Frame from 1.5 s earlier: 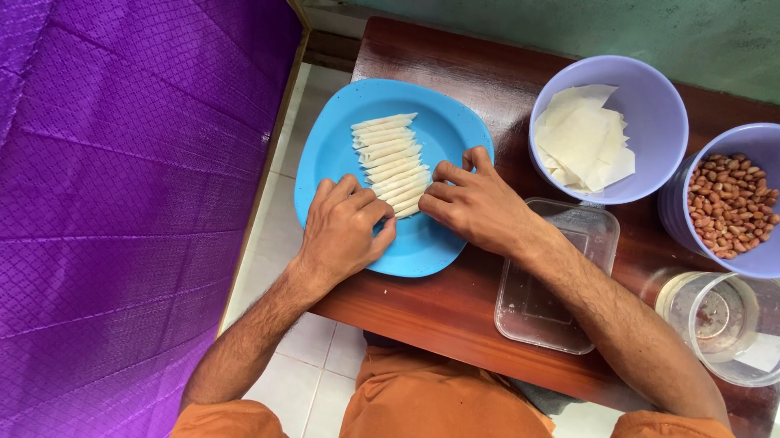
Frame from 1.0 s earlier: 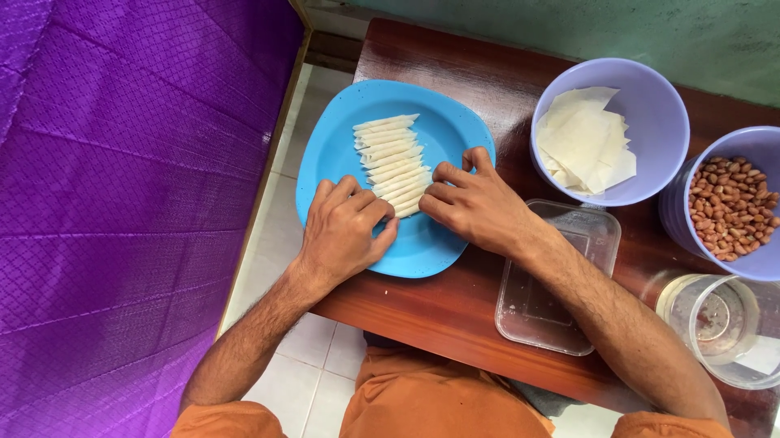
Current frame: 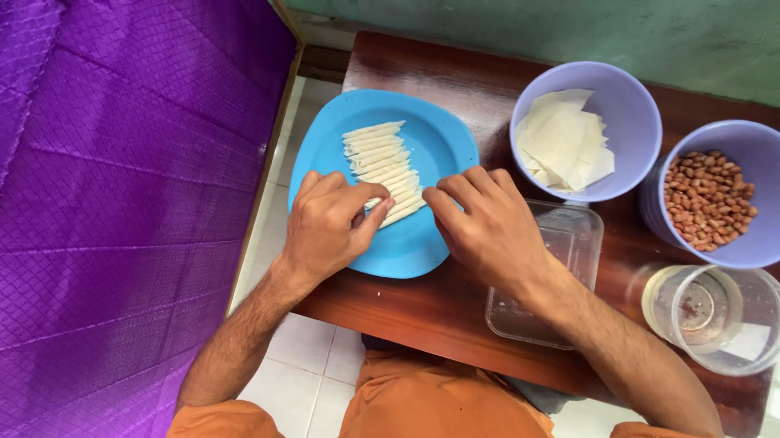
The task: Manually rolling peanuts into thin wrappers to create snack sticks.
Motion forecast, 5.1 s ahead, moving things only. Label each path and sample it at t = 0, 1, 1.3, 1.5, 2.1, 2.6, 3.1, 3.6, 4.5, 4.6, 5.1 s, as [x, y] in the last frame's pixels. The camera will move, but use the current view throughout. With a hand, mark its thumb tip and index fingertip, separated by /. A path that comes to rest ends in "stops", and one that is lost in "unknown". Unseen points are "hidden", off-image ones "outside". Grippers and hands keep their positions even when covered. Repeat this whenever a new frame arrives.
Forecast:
thin white square wrapper: hidden hidden hidden hidden [546, 160] [610, 123] [622, 117] [624, 122] [628, 177] [633, 195] [569, 282]
thin white square wrapper: hidden hidden hidden [579, 155] [577, 104] [567, 98] [563, 74] hidden hidden hidden hidden
left hand: [389, 200]/[384, 202] [552, 175]/[561, 169] [556, 172]/[565, 151] [543, 182]/[586, 129] [552, 116]/[591, 83] [567, 101]/[578, 94] [567, 89]/[570, 82] [634, 138]/[642, 61] [616, 195]/[611, 198] [619, 229]/[612, 221] [556, 271]/[549, 263]
right hand: [439, 197]/[432, 200] [687, 215]/[688, 196] [652, 180]/[656, 172] [617, 157]/[629, 147] [566, 158]/[581, 137] [628, 130]/[628, 136] [628, 100]/[620, 123] [646, 99]/[629, 108] [655, 155]/[636, 154] [654, 171]/[636, 165] [595, 277]/[589, 287]

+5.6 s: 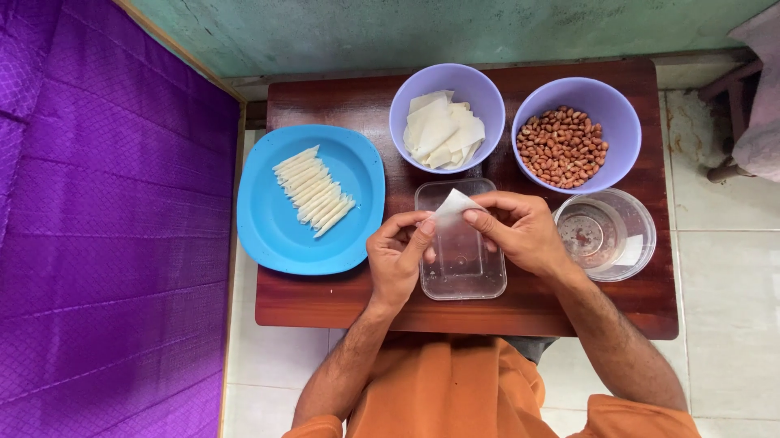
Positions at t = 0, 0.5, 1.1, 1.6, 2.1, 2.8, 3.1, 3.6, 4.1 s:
thin white square wrapper: [455, 211] [468, 189] [463, 179] [448, 198] [453, 201] [444, 203] [447, 200] [454, 198] [447, 198]
left hand: [430, 222]/[430, 214] [454, 213]/[444, 200] [460, 206]/[448, 163] [460, 212]/[448, 162] [444, 195]/[442, 190] [455, 201]/[449, 168] [439, 193]/[433, 173] [454, 212]/[445, 171] [445, 194]/[441, 186]
right hand: [469, 214]/[460, 206] [466, 224]/[468, 201] [467, 200]/[473, 156] [461, 201]/[464, 161] [455, 206]/[456, 166] [453, 195]/[450, 169] [451, 196]/[446, 191] [468, 182]/[464, 179] [448, 203]/[449, 205]

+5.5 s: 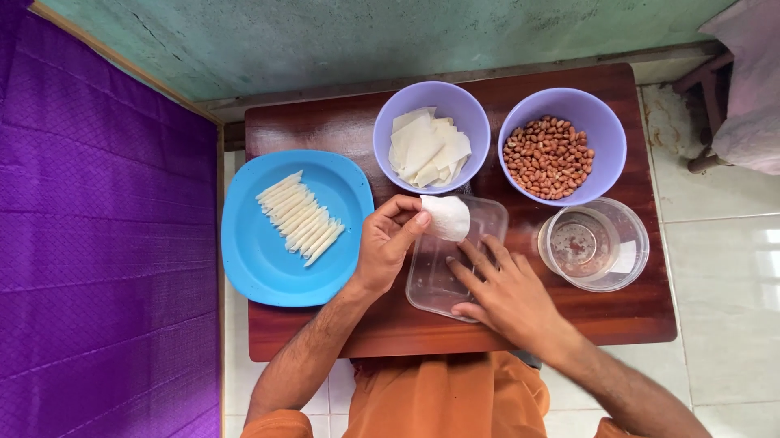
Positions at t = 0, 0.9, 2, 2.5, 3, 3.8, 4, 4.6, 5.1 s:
clear rectangular plastic lid: [456, 258] [449, 262] [447, 273] [447, 273] [447, 273] [443, 267] [444, 254] stops
thin white square wrapper: [446, 218] [450, 226] [454, 223] [456, 234] [454, 260] [448, 253] [450, 240] stops
left hand: [423, 213]/[427, 208] [430, 218]/[431, 213] [442, 230]/[436, 198] [442, 237]/[461, 216] [435, 257]/[450, 225] [438, 273]/[440, 263] [435, 259]/[440, 250] [448, 259]/[442, 254] [451, 262]/[444, 255]
right hand: [455, 309]/[450, 264] [454, 326]/[438, 250] [464, 224]/[462, 222] [462, 233]/[459, 220] [461, 267]/[457, 230] [466, 259]/[460, 246] [455, 274]/[460, 236] [454, 270]/[458, 245] [455, 267]/[459, 245]

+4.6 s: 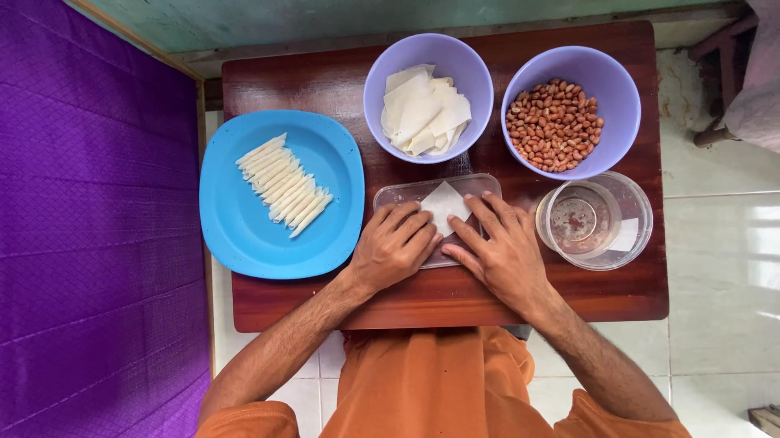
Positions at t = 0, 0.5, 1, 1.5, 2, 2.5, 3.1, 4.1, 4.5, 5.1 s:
left hand: [440, 234]/[434, 228] [442, 237]/[435, 230] [435, 234]/[434, 229] [436, 232]/[437, 227] [460, 225]/[453, 229] [542, 140]/[547, 119] [533, 106]/[543, 112] [533, 112]/[535, 107] [536, 121]/[549, 112] [525, 109]/[540, 104]
right hand: [446, 245]/[451, 219] [447, 242]/[452, 219] [454, 242]/[454, 225] [458, 240]/[458, 222] [561, 192]/[562, 180] [571, 137]/[574, 128] [575, 132]/[578, 128] [579, 116]/[575, 120] [599, 109]/[591, 114] [568, 138]/[569, 122]

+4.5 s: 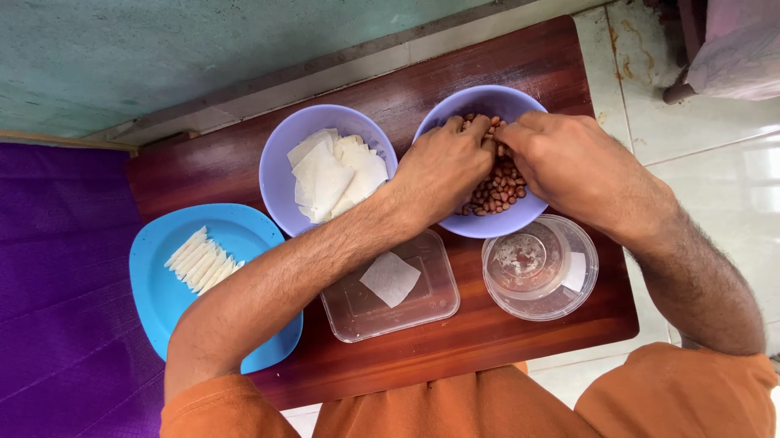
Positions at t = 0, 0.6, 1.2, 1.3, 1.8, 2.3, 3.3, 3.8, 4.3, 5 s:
left hand: [464, 160]/[477, 146] [444, 159]/[459, 151] [451, 154]/[463, 151] [465, 190]/[474, 147] [470, 171]/[469, 158] [456, 154]/[462, 148] [475, 210]/[484, 150] [468, 160]/[475, 145] [458, 155]/[477, 136] [447, 147]/[457, 145]
right hand: [522, 149]/[516, 153] [494, 189]/[493, 168] [499, 160]/[488, 147] [507, 148]/[489, 135] [517, 150]/[495, 132] [510, 151]/[488, 128] [512, 138]/[492, 121] [518, 148]/[494, 132] [512, 158]/[489, 147] [475, 195]/[469, 177]

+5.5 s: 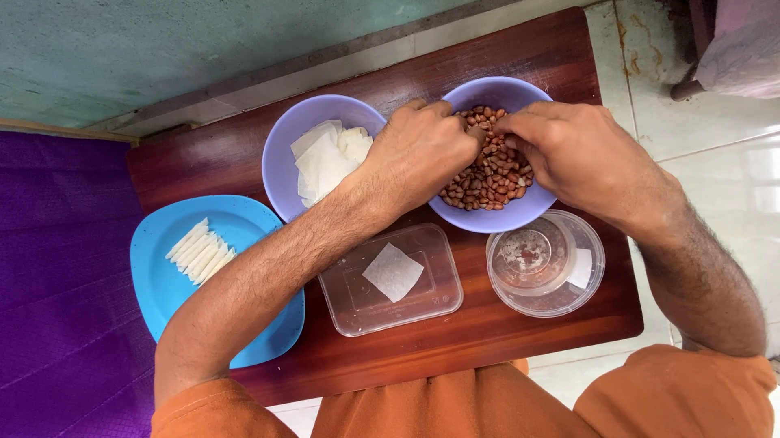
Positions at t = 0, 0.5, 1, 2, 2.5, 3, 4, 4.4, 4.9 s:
left hand: [449, 144]/[456, 141] [458, 182]/[448, 185] [450, 134]/[442, 137] [438, 135]/[440, 137] [447, 136]/[443, 141] [505, 190]/[530, 150] [448, 156]/[455, 161] [435, 155]/[446, 159] [440, 158]/[439, 170]
right hand: [535, 141]/[496, 125] [512, 142]/[497, 119] [472, 206]/[464, 169] [504, 173]/[500, 175] [465, 189]/[484, 177] [538, 144]/[552, 142] [517, 152]/[517, 158] [510, 144]/[518, 149] [524, 164]/[512, 157]

